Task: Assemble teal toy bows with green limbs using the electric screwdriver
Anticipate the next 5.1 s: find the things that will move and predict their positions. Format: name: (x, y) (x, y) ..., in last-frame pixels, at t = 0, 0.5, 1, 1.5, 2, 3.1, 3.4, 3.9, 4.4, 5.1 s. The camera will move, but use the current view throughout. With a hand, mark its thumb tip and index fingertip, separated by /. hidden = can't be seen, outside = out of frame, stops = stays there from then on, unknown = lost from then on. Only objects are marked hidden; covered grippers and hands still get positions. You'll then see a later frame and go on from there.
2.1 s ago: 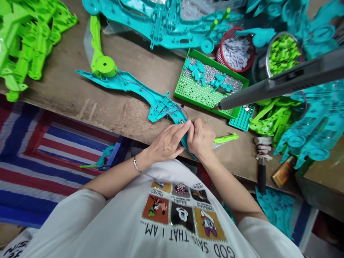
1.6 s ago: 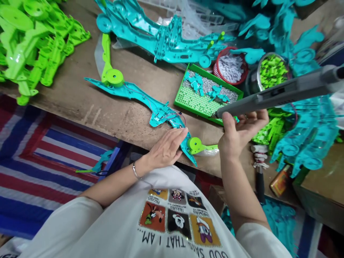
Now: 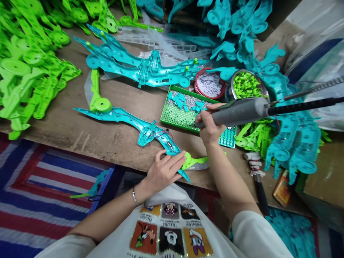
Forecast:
gray electric screwdriver: (236, 113) (277, 165) (281, 164) (284, 163) (256, 123) (272, 175) (263, 164) (283, 131) (315, 181) (331, 197)
left hand: (183, 170)/(186, 159) (184, 172)/(187, 159) (185, 172)/(187, 160) (184, 172)/(187, 159) (185, 174)/(189, 161) (183, 173)/(190, 162) (184, 173)/(190, 162) (183, 171)/(190, 162) (201, 167)/(198, 159) (210, 163)/(208, 164)
right hand: (203, 109)/(208, 108) (223, 147)/(230, 141) unknown

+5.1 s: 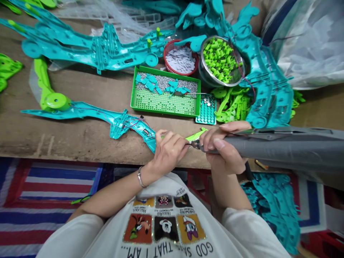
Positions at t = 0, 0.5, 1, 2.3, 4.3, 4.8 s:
gray electric screwdriver: (279, 147) (282, 150) hidden (274, 97) hidden (209, 95)
left hand: (189, 143)/(187, 144) (190, 144)/(188, 145) (189, 156)/(189, 140) (179, 150)/(186, 144) (178, 150)/(182, 147) (137, 145)/(142, 139)

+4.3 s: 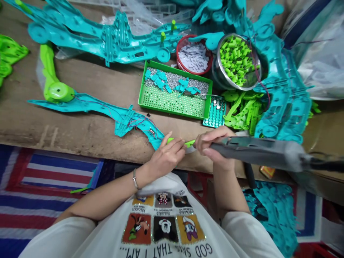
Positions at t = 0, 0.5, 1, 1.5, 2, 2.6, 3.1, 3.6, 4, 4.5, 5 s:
gray electric screwdriver: hidden (231, 99) (239, 84) stops
teal bow half with green limbs: (127, 120) (123, 121) (139, 128) (155, 138) (158, 139) (154, 137) (151, 138) (154, 138) stops
left hand: (183, 152)/(187, 149) (143, 144)/(148, 139) (135, 146)/(137, 142) (144, 116)/(147, 112) (172, 131)/(178, 129) (154, 128)/(155, 121) (163, 139)/(168, 136) (156, 139)/(155, 136) (157, 155)/(152, 151) (164, 139)/(170, 138) (160, 137)/(160, 138)

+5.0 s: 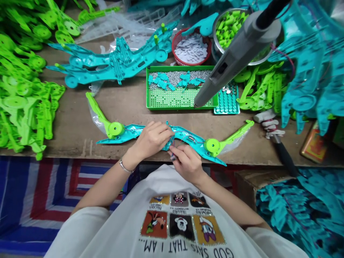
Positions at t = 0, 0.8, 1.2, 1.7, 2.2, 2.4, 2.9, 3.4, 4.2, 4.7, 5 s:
left hand: (171, 134)/(172, 135) (168, 144)/(166, 128) (173, 147)/(160, 122) (169, 135)/(178, 122) (179, 130)/(175, 131) (178, 132)/(177, 131) (173, 136)/(178, 137) (174, 137)/(177, 137) (177, 132)/(175, 131) (176, 133)/(177, 135) (175, 134)/(177, 135)
right hand: (172, 153)/(168, 148) (171, 144)/(178, 136) (171, 142)/(176, 129) (177, 138)/(179, 126) (183, 140)/(187, 130) (187, 138)/(187, 129) (188, 134)/(181, 133) (184, 128)/(180, 129) (185, 135)/(175, 129) (186, 128)/(179, 127) (183, 126)/(181, 129)

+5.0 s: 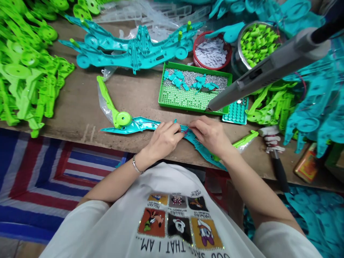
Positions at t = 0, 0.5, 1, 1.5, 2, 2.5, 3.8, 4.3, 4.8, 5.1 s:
left hand: (182, 134)/(183, 135) (178, 148)/(183, 133) (176, 149)/(183, 133) (177, 152)/(183, 136) (177, 152)/(182, 136) (177, 152)/(183, 136) (177, 151)/(182, 137) (180, 138)/(180, 136) (179, 135)/(182, 136) (174, 141)/(185, 137)
right hand: (192, 127)/(189, 130) (190, 128)/(182, 124) (185, 129)/(184, 130) (184, 129)/(184, 132) (184, 129)/(183, 131) (185, 130)/(183, 132) (181, 131)/(182, 129) stops

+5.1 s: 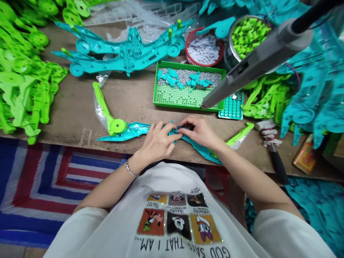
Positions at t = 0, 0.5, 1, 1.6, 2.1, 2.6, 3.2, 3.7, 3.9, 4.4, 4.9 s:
left hand: (171, 140)/(182, 135) (180, 145)/(183, 135) stops
right hand: (179, 129)/(179, 128) (211, 127)/(202, 124) (198, 140)/(195, 134) (198, 136)/(195, 130) (200, 137)/(195, 137) (205, 148)/(200, 140) (204, 145)/(201, 137) (206, 143)/(207, 141) (206, 143)/(207, 140) (196, 131)/(193, 130) (144, 60)/(134, 50)

